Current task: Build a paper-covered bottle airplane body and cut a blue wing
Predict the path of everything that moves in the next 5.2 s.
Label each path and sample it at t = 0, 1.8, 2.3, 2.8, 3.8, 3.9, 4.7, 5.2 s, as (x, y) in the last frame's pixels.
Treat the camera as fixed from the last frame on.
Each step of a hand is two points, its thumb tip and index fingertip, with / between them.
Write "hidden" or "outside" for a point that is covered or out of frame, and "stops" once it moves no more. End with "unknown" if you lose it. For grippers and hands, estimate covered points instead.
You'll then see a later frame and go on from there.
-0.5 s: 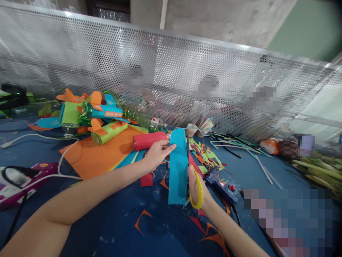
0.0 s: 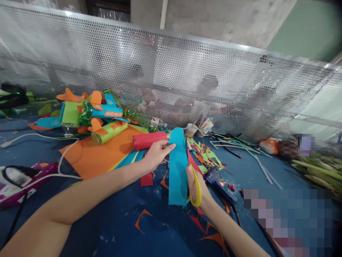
blue paper wing: (178, 166) (172, 168) (162, 161) (169, 166) (169, 164) (169, 164) (177, 168) (178, 167)
yellow and red handled scissors: (191, 173) (194, 164) (191, 168) (189, 171) (188, 171) (188, 171) (193, 172) (193, 171)
left hand: (178, 145)/(177, 150) (177, 157)/(179, 157) (173, 140)/(172, 139) (175, 140)/(173, 140) (174, 140)/(172, 140) (174, 140)/(172, 140) (176, 143)/(175, 142) (176, 142)/(175, 142)
right hand: (185, 165)/(186, 178) (184, 172)/(188, 169) unknown

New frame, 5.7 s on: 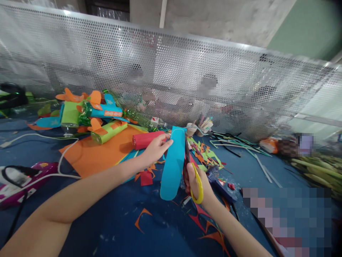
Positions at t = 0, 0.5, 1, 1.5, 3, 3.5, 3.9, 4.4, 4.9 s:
blue paper wing: (174, 163) (170, 165) (169, 166) (170, 165) (168, 145) (168, 141) (163, 142) (157, 144) (157, 147)
yellow and red handled scissors: (191, 168) (191, 168) (191, 168) (192, 168) (193, 168) (191, 171) (184, 175) stops
left hand: (174, 140)/(173, 137) (175, 143)/(174, 146) (175, 145)/(173, 148) (175, 145)/(174, 148) (186, 164)/(184, 159) (184, 163)/(180, 154) unknown
right hand: (188, 163)/(184, 179) (188, 163)/(182, 178) (188, 162)/(182, 179) (190, 160)/(190, 177) (193, 168)/(188, 183) (192, 168)/(185, 184) (183, 173)/(180, 190) (181, 176)/(173, 188) (184, 175)/(174, 185)

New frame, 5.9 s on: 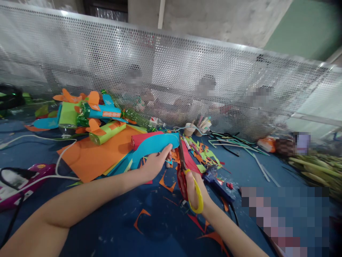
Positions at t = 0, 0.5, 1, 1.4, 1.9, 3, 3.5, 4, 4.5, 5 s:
blue paper wing: (154, 144) (156, 140) (157, 135) (157, 134) (161, 135) (162, 137) (162, 137) (161, 135) (161, 135) (165, 137)
left hand: (170, 145)/(173, 155) (169, 143)/(169, 153) (165, 136)/(164, 144) (165, 135)/(168, 140) (171, 138)/(175, 142) (173, 140)/(178, 145) (173, 139)/(177, 145) (171, 139)/(170, 147) (169, 138)/(164, 146) (170, 137)/(171, 136)
right hand: (184, 170)/(181, 185) (183, 170)/(184, 187) (183, 170)/(184, 186) (182, 170)/(184, 185) (182, 169)/(174, 180) (186, 167)/(179, 182) (185, 168)/(181, 184) (184, 169)/(183, 183) (182, 169)/(185, 185) (181, 169)/(185, 187)

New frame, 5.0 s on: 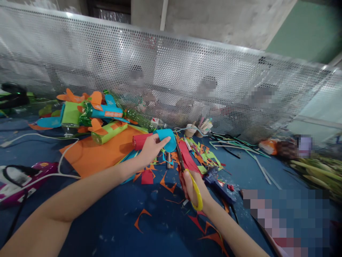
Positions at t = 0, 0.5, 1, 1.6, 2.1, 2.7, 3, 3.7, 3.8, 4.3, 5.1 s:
blue paper wing: (166, 137) (166, 136) (169, 138) (170, 137) (171, 136) (170, 135) (169, 134) (170, 141) (170, 141) (178, 152) (169, 162)
yellow and red handled scissors: (185, 172) (185, 172) (185, 172) (186, 172) (186, 172) (187, 172) (187, 172) (183, 167) (183, 167) (184, 180) (184, 180)
left hand: (171, 138)/(173, 137) (172, 137)/(173, 136) (174, 142)/(174, 142) (175, 144)/(173, 141) (177, 146)/(174, 142) (176, 146)/(173, 143) (176, 146)/(172, 143) (174, 157)/(173, 142) (174, 158)/(173, 142) (175, 170)/(182, 155) (178, 153)/(180, 159)
right hand: (182, 169)/(185, 187) (182, 169)/(186, 186) (182, 169)/(176, 184) (183, 169)/(178, 183) unknown

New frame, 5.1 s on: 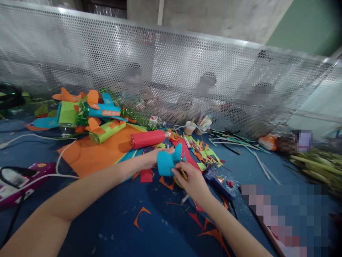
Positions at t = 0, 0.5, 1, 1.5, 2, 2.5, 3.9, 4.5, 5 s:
blue paper wing: (168, 160) (177, 158) (177, 164) (183, 162) (184, 161) (184, 160) (181, 146) (180, 147) (176, 150)
left hand: (177, 150)/(179, 156) (180, 161)/(182, 160) (181, 168)/(184, 160) (181, 173)/(184, 170) (183, 171)/(183, 171) (182, 173)/(183, 172) (183, 164)/(183, 163) (183, 165)/(186, 161) (175, 153)/(174, 151)
right hand: (175, 169)/(174, 171) (183, 161)/(184, 166) (183, 159)/(184, 158) (188, 156)/(189, 158) (189, 156)/(189, 157) (190, 155)/(190, 156) (183, 159)/(180, 166) (186, 157)/(182, 162) (181, 161)/(183, 167)

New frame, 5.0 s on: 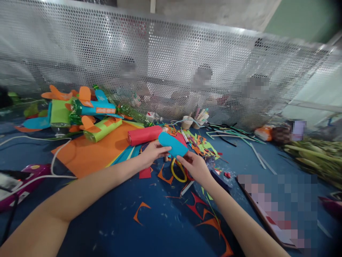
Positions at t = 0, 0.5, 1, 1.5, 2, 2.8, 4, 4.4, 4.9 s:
blue paper wing: (173, 145) (168, 153) (163, 159) (163, 159) (163, 158) (163, 150) (176, 154) (168, 151) (152, 137)
yellow and red handled scissors: (179, 166) (179, 166) (179, 166) (179, 166) (179, 166) (180, 164) (196, 155) (195, 152) (185, 162)
left hand: (172, 148)/(172, 146) (168, 150)/(169, 148) (171, 152)/(172, 150) (171, 151)/(172, 152) (171, 149)/(171, 150) (167, 144)/(167, 145) (175, 144)/(176, 149) (167, 156)/(177, 144) (155, 140)/(163, 122)
right hand: (179, 156)/(181, 162) (178, 159)/(180, 164) (179, 158)/(179, 166) (178, 158)/(178, 164) (178, 158)/(176, 162) (178, 165)/(186, 165) (184, 152)/(184, 153) (189, 147)/(182, 152) (183, 153)/(186, 178)

